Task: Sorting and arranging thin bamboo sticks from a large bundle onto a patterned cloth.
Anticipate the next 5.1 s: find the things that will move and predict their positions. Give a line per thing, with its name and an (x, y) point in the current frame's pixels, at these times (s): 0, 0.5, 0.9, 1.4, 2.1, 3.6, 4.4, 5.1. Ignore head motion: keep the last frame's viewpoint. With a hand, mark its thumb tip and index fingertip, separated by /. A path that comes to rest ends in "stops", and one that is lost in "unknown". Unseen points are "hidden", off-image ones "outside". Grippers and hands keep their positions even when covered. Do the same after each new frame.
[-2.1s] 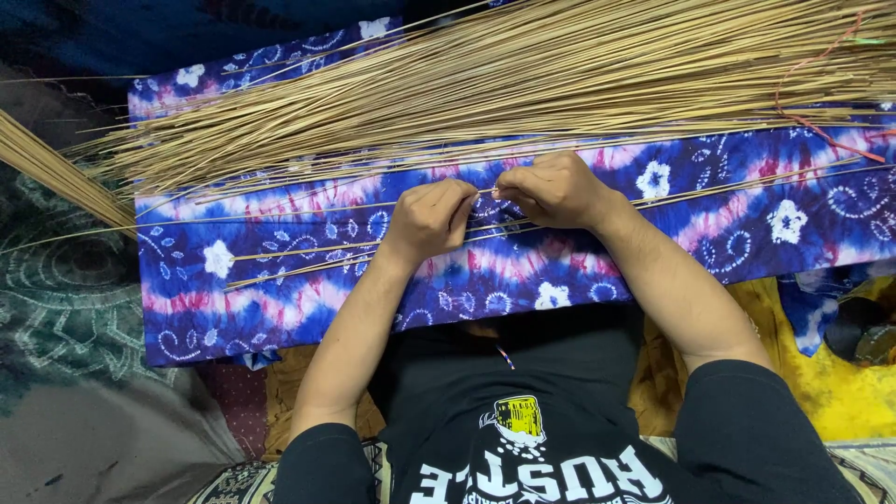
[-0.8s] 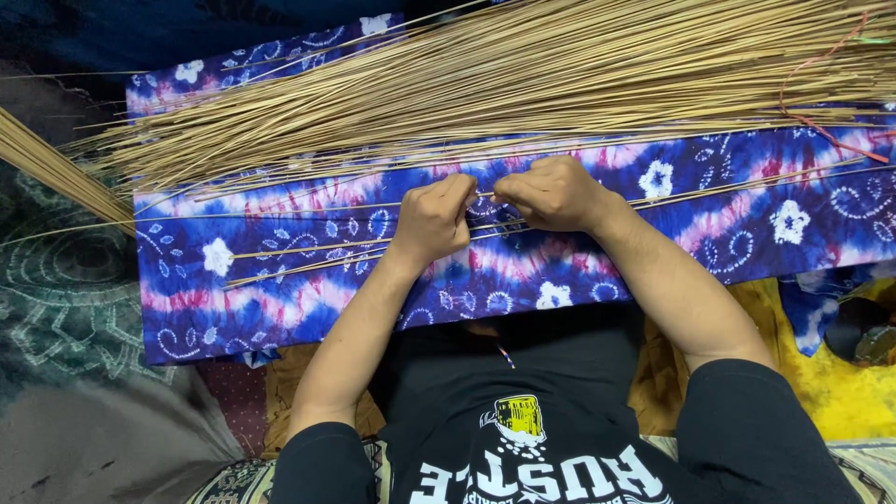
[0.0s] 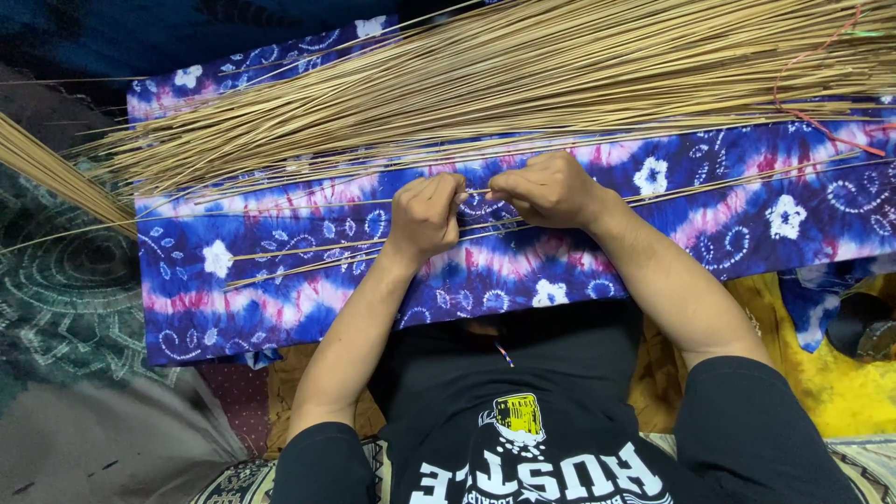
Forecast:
left hand: (461, 190)/(463, 196) (463, 189)/(457, 197) (460, 183)/(455, 194) (459, 180)/(458, 193) (452, 175)/(458, 190) (414, 162)/(422, 182) (469, 181)/(470, 177) (455, 175)/(456, 178)
right hand: (498, 189)/(492, 190) (500, 186)/(491, 186) (502, 185)/(493, 184) (500, 176)/(498, 176) (499, 171)/(498, 170) (499, 166)/(490, 167) (504, 170)/(495, 174) (512, 158)/(503, 164)

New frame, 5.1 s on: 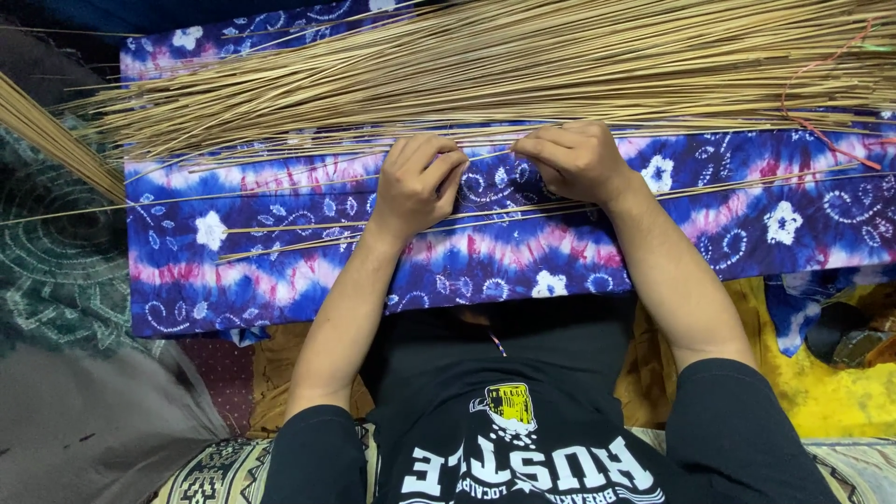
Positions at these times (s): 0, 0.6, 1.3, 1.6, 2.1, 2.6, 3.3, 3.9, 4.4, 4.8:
left hand: (464, 159)/(464, 162) (486, 175)/(484, 175) (484, 182)/(483, 181) (483, 183)/(481, 183) (481, 183)/(482, 184) (476, 187)/(477, 190) (469, 187)/(481, 183) (463, 187)/(475, 187) (471, 182)/(480, 181) (462, 187)/(475, 185)
right hand: (523, 146)/(514, 151) (509, 173)/(502, 179) stops

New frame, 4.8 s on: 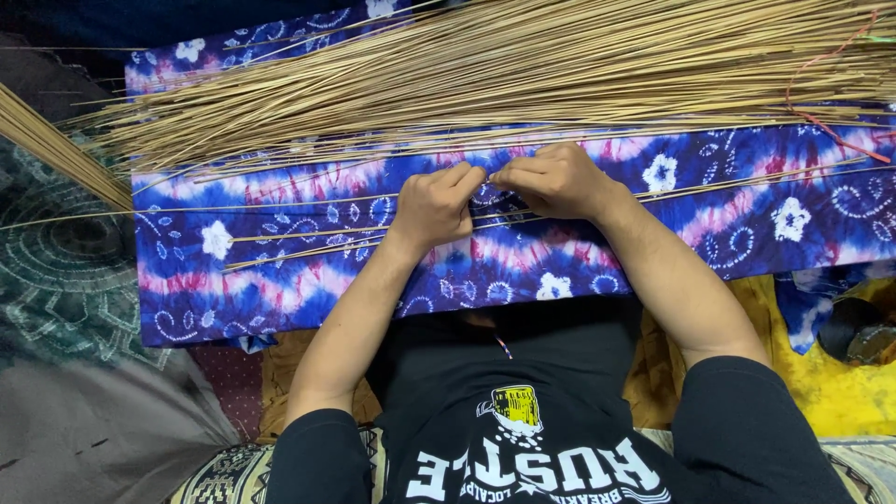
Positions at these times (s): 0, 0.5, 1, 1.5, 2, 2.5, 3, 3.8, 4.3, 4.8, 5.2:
left hand: (462, 191)/(475, 189) (474, 188)/(479, 189) (461, 195)/(476, 191) (464, 193)/(473, 193) (461, 194)/(476, 190) (472, 183)/(477, 188) (463, 194)/(471, 192) (475, 178)/(485, 176) (484, 184)/(482, 178) (474, 181)/(480, 184) (467, 194)/(477, 187)
right hand: (507, 176)/(505, 188) (505, 177)/(505, 186) (503, 181)/(493, 178) (502, 180)/(492, 177) (504, 178)/(493, 175) (502, 179)/(494, 175) (505, 180)/(492, 176) (508, 171)/(498, 169) (508, 171)/(507, 175) (508, 172)/(503, 175) (508, 177)/(499, 177)

